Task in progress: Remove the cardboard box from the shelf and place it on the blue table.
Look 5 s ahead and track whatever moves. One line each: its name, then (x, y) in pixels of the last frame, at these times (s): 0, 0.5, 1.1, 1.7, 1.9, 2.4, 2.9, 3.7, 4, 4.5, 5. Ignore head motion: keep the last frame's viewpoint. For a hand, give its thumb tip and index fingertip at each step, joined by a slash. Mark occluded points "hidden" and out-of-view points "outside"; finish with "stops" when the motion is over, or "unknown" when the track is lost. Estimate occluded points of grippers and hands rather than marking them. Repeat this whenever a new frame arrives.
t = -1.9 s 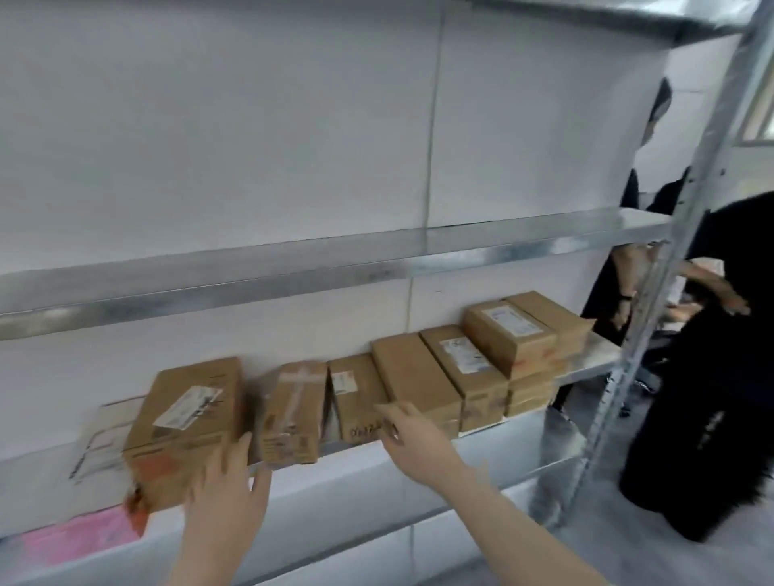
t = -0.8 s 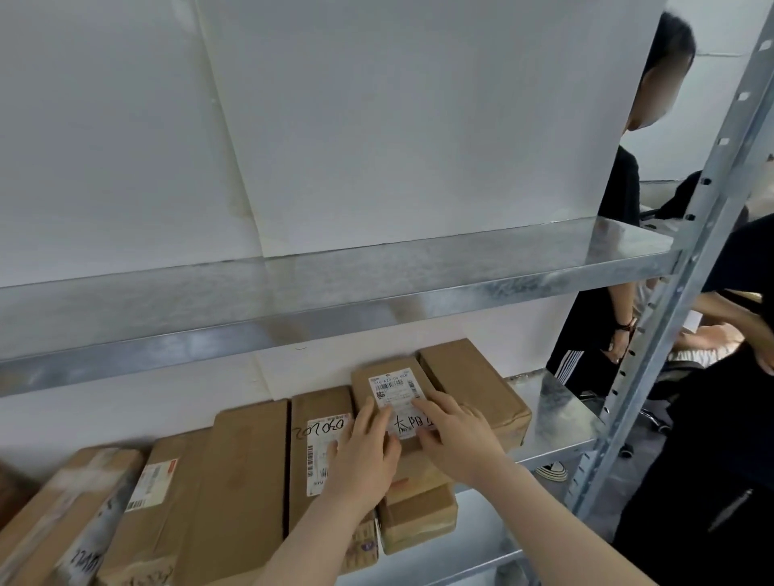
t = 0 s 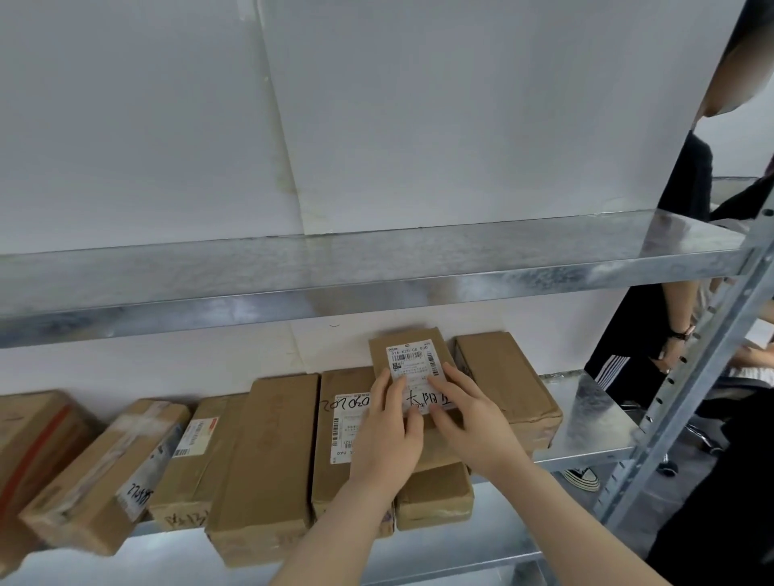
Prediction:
cardboard box with large white label and handwriting: (417, 393) (208, 452) hidden hidden hidden hidden hidden hidden hidden hidden hidden
left hand: (414, 404)/(407, 373) (187, 478)/(177, 439) unknown
right hand: (432, 406)/(429, 373) (217, 478)/(210, 436) unknown

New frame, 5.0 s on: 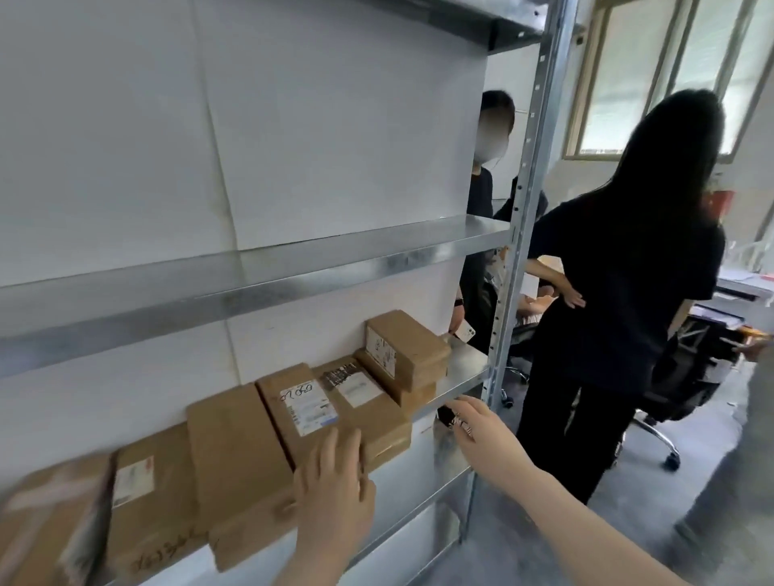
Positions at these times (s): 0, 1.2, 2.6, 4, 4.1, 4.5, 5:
left hand: (369, 467)/(357, 422) (406, 347)/(392, 328) unknown
right hand: (459, 422)/(444, 398) (415, 347)/(406, 330) unknown

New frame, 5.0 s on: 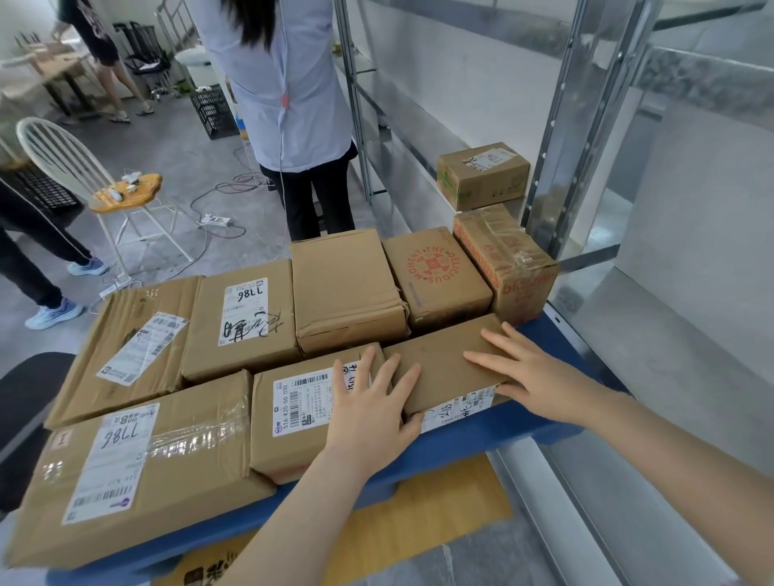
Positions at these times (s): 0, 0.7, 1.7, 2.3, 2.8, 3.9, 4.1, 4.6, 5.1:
plain cardboard box with side label: (447, 372) (464, 370) stops
white and pink box: outside outside outside outside (581, 369) (134, 325) (104, 329) hidden hidden
left hand: (421, 409)/(412, 363) (438, 410)/(426, 355) outside outside (580, 391)/(580, 317) (70, 331)/(72, 300) (73, 303)/(73, 267) outside outside
right hand: (496, 387)/(467, 350) (543, 403)/(542, 345) outside outside (622, 403)/(632, 344) (78, 324)/(85, 297) (85, 321)/(97, 285) outside unknown

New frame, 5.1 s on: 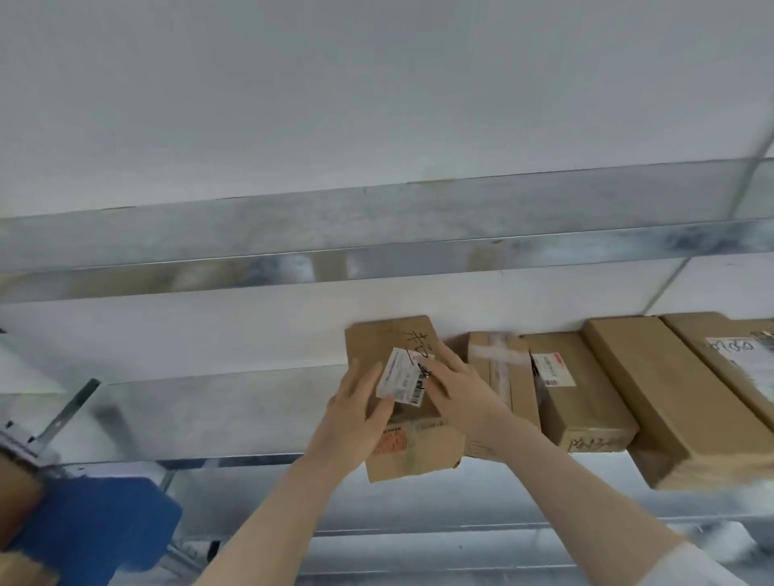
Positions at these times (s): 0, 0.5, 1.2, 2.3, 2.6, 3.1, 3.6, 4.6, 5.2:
large cardboard box with red stripe and tilted label: (403, 393) (385, 400) outside hidden hidden hidden hidden hidden hidden
narrow cardboard box with crossed tape: (502, 387) (502, 387) (502, 387) (502, 387) (502, 387) (502, 387) (497, 396) outside outside
left hand: (390, 392)/(381, 360) (376, 404)/(364, 371) outside unknown
right hand: (426, 378)/(416, 353) (397, 397)/(389, 365) outside unknown

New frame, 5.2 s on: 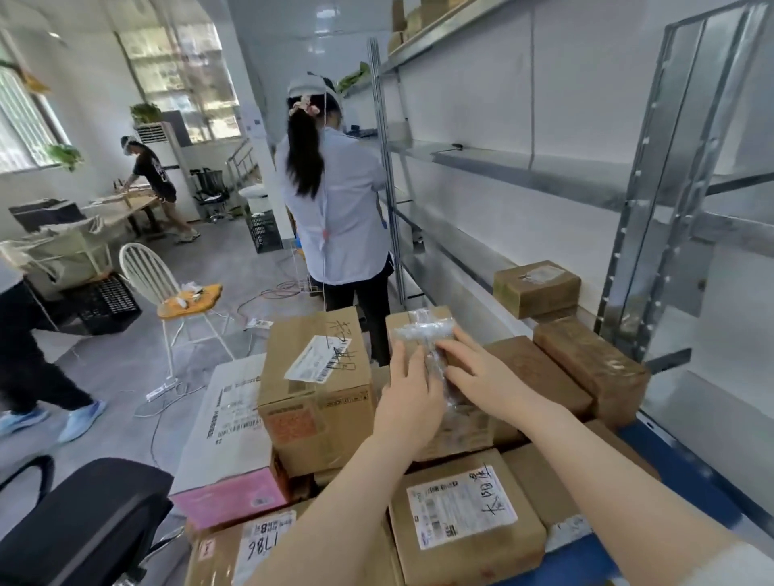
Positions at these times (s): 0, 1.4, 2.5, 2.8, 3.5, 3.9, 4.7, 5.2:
narrow cardboard box with crossed tape: (433, 375) hidden hidden hidden (398, 376) stops
small cardboard box with red-and-white sticker: hidden hidden hidden hidden outside (632, 405) (468, 376) (463, 367)
left hand: (429, 372)/(418, 348) outside unknown

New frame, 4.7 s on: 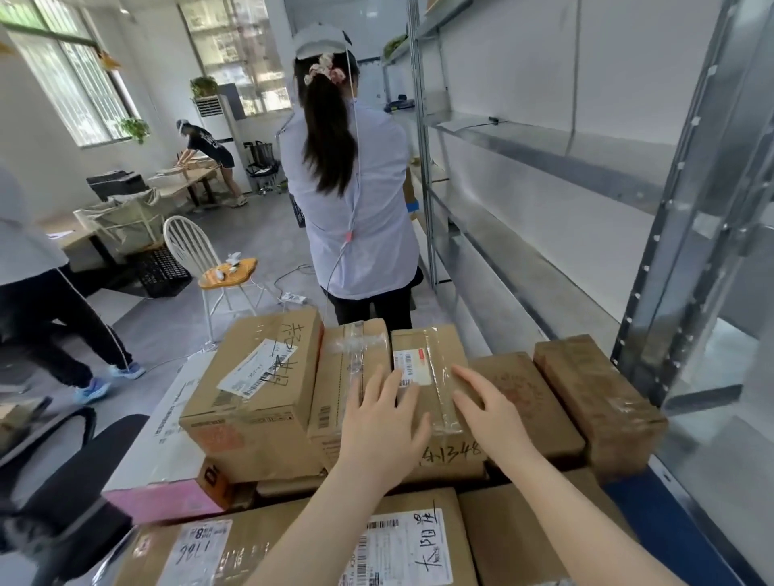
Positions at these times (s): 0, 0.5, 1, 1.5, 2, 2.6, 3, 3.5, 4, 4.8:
long plain cardboard box: hidden hidden hidden hidden hidden hidden hidden (732, 568) (547, 360) (534, 373)
left hand: (425, 412)/(412, 384) (465, 413)/(453, 373) unknown
right hand: (453, 390)/(450, 364) (502, 395)/(501, 366) unknown

